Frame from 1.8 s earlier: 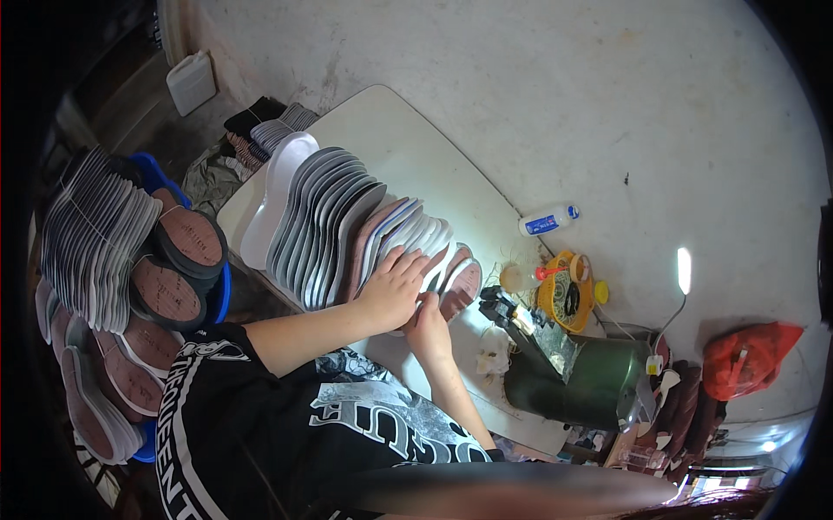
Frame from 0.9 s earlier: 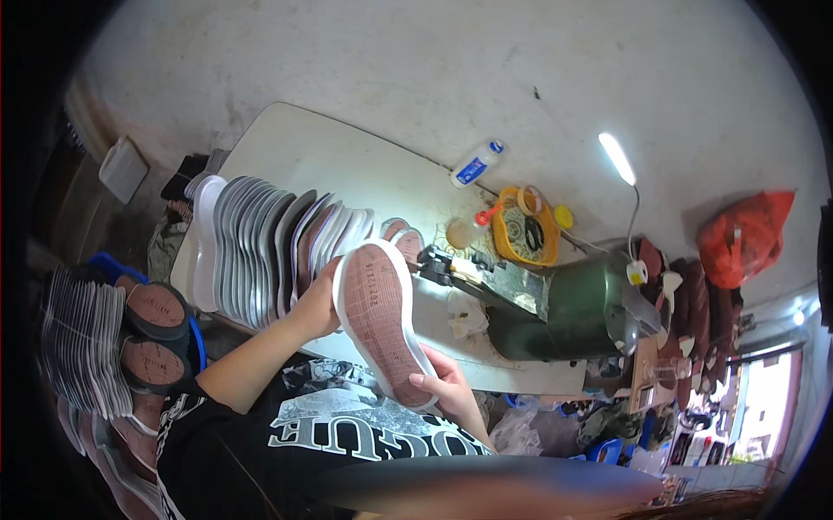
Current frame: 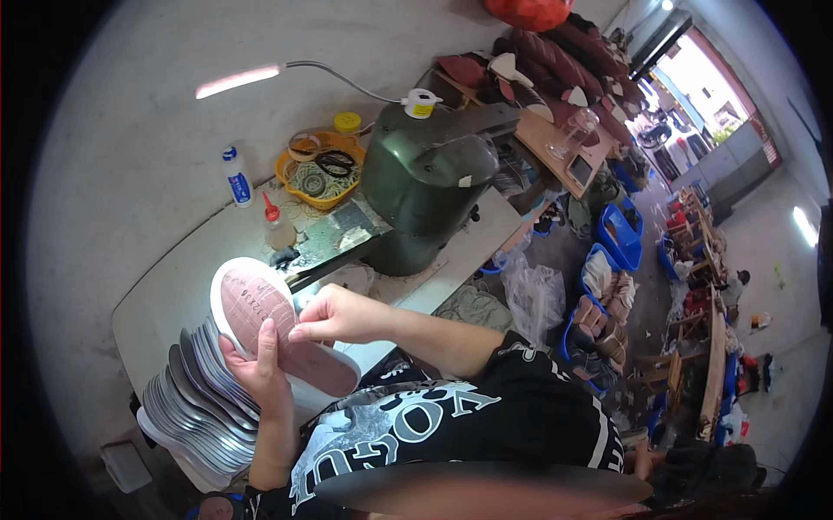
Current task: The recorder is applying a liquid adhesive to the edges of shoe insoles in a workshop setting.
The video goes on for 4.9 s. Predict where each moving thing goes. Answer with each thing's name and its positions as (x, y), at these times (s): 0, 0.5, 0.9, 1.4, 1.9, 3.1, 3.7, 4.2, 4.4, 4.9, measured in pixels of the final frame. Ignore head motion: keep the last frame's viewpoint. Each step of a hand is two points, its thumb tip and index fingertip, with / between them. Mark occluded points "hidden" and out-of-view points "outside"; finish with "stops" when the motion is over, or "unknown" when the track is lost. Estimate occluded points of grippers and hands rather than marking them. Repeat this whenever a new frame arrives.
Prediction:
pink insole with silver-white edging: (281, 331) (285, 320) (283, 299) (267, 284) (254, 285) (235, 331) (282, 344) (297, 317) (295, 313) (290, 307)
left hand: (267, 327)/(243, 312) (242, 289)/(236, 283) (248, 272)/(244, 266) (243, 245)/(248, 251) (263, 287)/(251, 272) (258, 294)/(251, 298) (268, 285)/(270, 309) (262, 271)/(258, 306) (261, 266)/(255, 299) (262, 262)/(253, 293)
right hand: (295, 338)/(306, 347) (330, 331)/(332, 359) (330, 321)/(321, 338) (296, 308)/(286, 320) (285, 287)/(272, 303) (279, 276)/(266, 291) (277, 283)/(274, 293) (314, 318)/(305, 326) (309, 314)/(301, 320) (307, 310)/(297, 315)

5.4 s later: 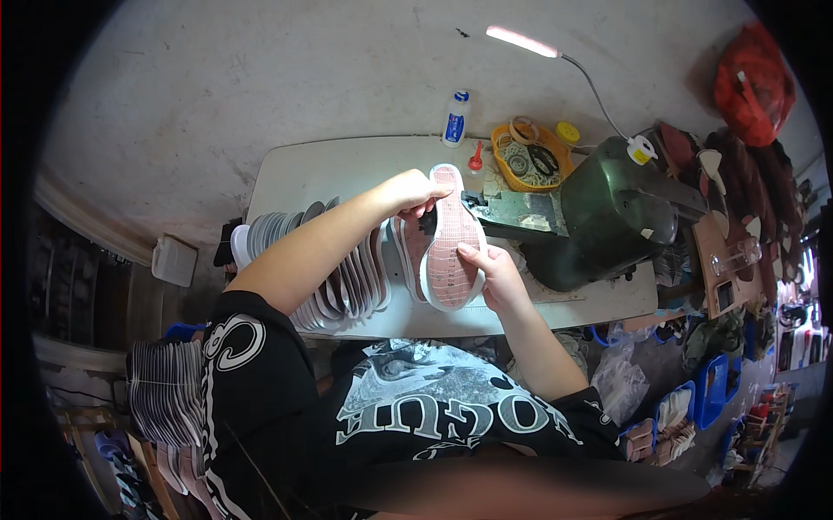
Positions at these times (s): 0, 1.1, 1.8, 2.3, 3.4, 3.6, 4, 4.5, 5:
pink insole with silver-white edging: (452, 238) (447, 231) (445, 217) (438, 209) (421, 207) (410, 205) (398, 219) (442, 252) (450, 241)
left hand: (452, 191)/(428, 209) (449, 182)/(425, 200) (450, 199)/(449, 200) (442, 187)/(422, 168) (435, 200)/(427, 195) (432, 196)/(422, 192) (430, 204)/(412, 204) (446, 207)/(425, 240) (442, 216)/(427, 236)
right hand: (465, 248)/(453, 247) (452, 270)/(442, 265) (455, 245)/(444, 246) (445, 242)/(431, 244) (457, 217)/(442, 220) (456, 211)/(442, 211) (455, 208)/(444, 209) (444, 259)/(437, 266) (468, 264)/(452, 273)

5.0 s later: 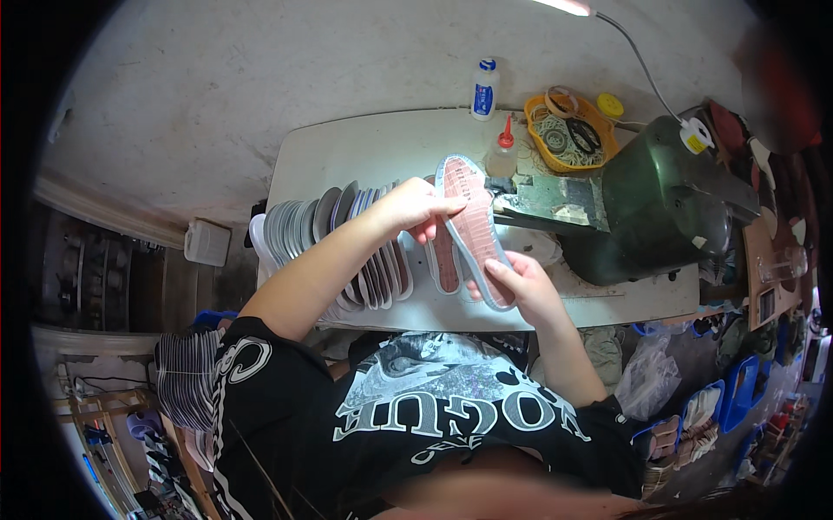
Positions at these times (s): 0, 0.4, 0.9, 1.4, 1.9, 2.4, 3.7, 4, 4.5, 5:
pink insole with silver-white edging: (474, 231) (488, 211) (431, 234) (441, 244) (477, 243) (449, 227) (451, 227) (433, 257) stops
pink insole with silver-white edging: hidden hidden hidden hidden hidden hidden (379, 226) (379, 226) (377, 247) (423, 253)
left hand: (465, 203)/(449, 225) (471, 166)/(455, 186) (391, 195)/(432, 197) (393, 231)/(409, 198) (392, 232)/(362, 171) (381, 205)/(380, 191) (419, 250)/(417, 239) (399, 265)/(394, 254) (380, 253)/(376, 247) (422, 201)/(440, 198)
right hand: (493, 260)/(476, 267) (500, 246)/(486, 260) (444, 310)/(450, 321) (465, 314)/(471, 322) (489, 325)/(499, 365) (475, 282)/(502, 373) (446, 272)/(462, 285) (418, 279)/(426, 273) (396, 273)/(408, 278) (445, 244)/(423, 253)

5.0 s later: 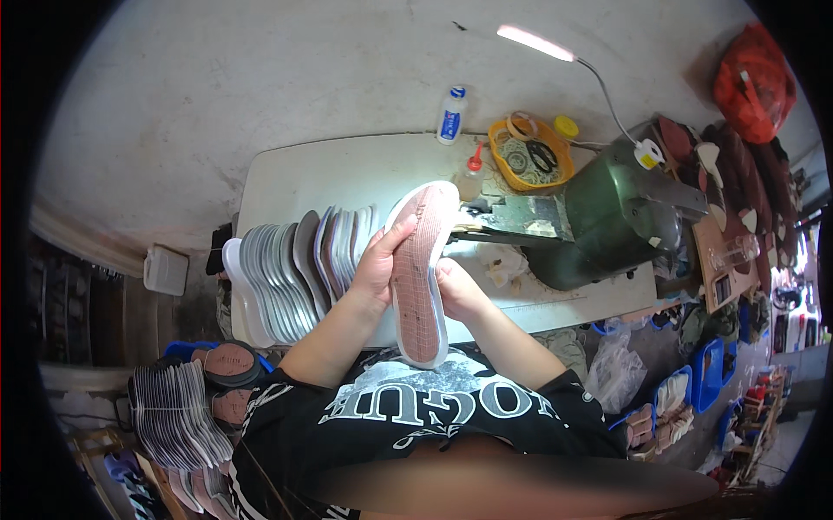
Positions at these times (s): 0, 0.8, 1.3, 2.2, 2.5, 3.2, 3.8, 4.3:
pink insole with silver-white edging: (418, 270) (445, 246) (453, 225) (437, 193) (429, 196) (394, 239) (426, 269) (455, 251)
left hand: (407, 223)/(421, 220) (426, 203)/(421, 201) (438, 179)/(438, 180) (439, 208)/(433, 191) (432, 207)/(426, 197) (431, 224)/(424, 228) (440, 224)/(435, 238) (448, 205)/(421, 224)
right hand: (431, 262)/(407, 272) (484, 227)/(461, 243) (469, 257)/(449, 268) (453, 233)/(435, 239) (460, 229)/(438, 234) (465, 218)/(447, 224) (460, 217)/(450, 224) (462, 281)/(449, 274)

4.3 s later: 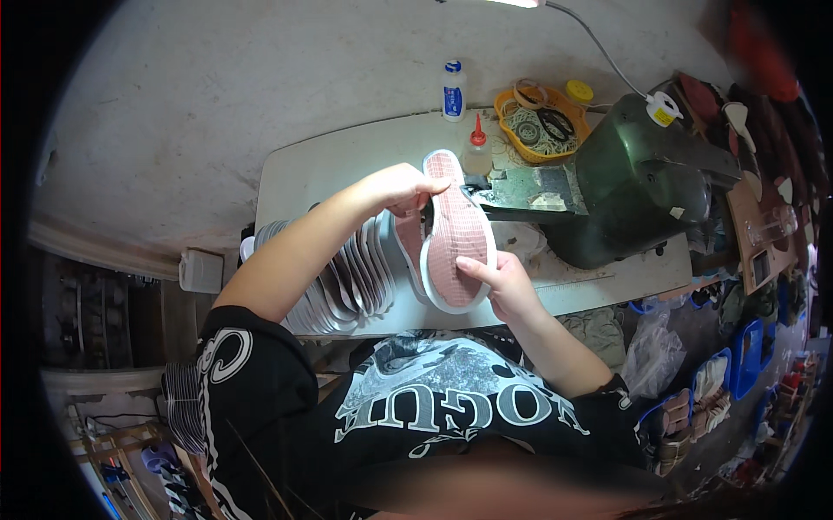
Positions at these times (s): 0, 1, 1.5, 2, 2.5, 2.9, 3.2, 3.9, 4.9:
pink insole with silver-white edging: (456, 231) (435, 191) (410, 192) (419, 241) (444, 235) (442, 205) (396, 220) (391, 231) hidden
pink insole with silver-white edging: hidden hidden hidden hidden hidden hidden hidden (373, 250) (399, 264)
left hand: (449, 183)/(424, 205) (441, 183)/(459, 162) (427, 183)/(410, 180) (441, 205)/(421, 223) (440, 208)/(417, 225) (432, 169)/(418, 191) (363, 190)/(365, 202) (358, 265)/(344, 233) (365, 236)/(416, 243)
right hand: (463, 262)/(452, 255) (443, 215)/(429, 215) (460, 196)/(439, 202) (453, 213)/(443, 221) (453, 231)/(443, 241) (460, 240)/(450, 260) (417, 262)/(420, 288) (386, 264)/(394, 270) (395, 286)/(393, 297)

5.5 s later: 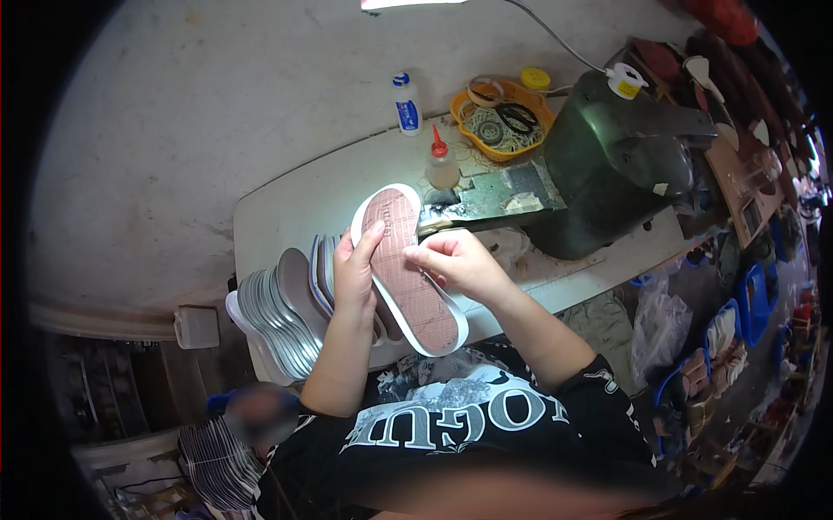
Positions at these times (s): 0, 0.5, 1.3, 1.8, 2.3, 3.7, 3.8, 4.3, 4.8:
pink insole with silver-white edging: (405, 269) (420, 238) (403, 214) (375, 221) (372, 273) (410, 219) (406, 223) (391, 219) (372, 229)
left hand: (379, 228)/(381, 215) (393, 188)/(399, 186) (407, 215)/(408, 199) (402, 217)/(386, 211) (407, 222)/(396, 236) (413, 209)/(395, 210) (400, 201)/(356, 168) (400, 217)/(395, 209) (396, 215)/(384, 216)
right hand: (409, 258)/(413, 278) (449, 286)/(435, 304) (424, 229)/(403, 238) (432, 212)/(406, 232) (426, 217)/(412, 233) (411, 269)/(400, 278) (412, 256)/(398, 267) (428, 222)/(405, 235) (422, 211)/(403, 222)

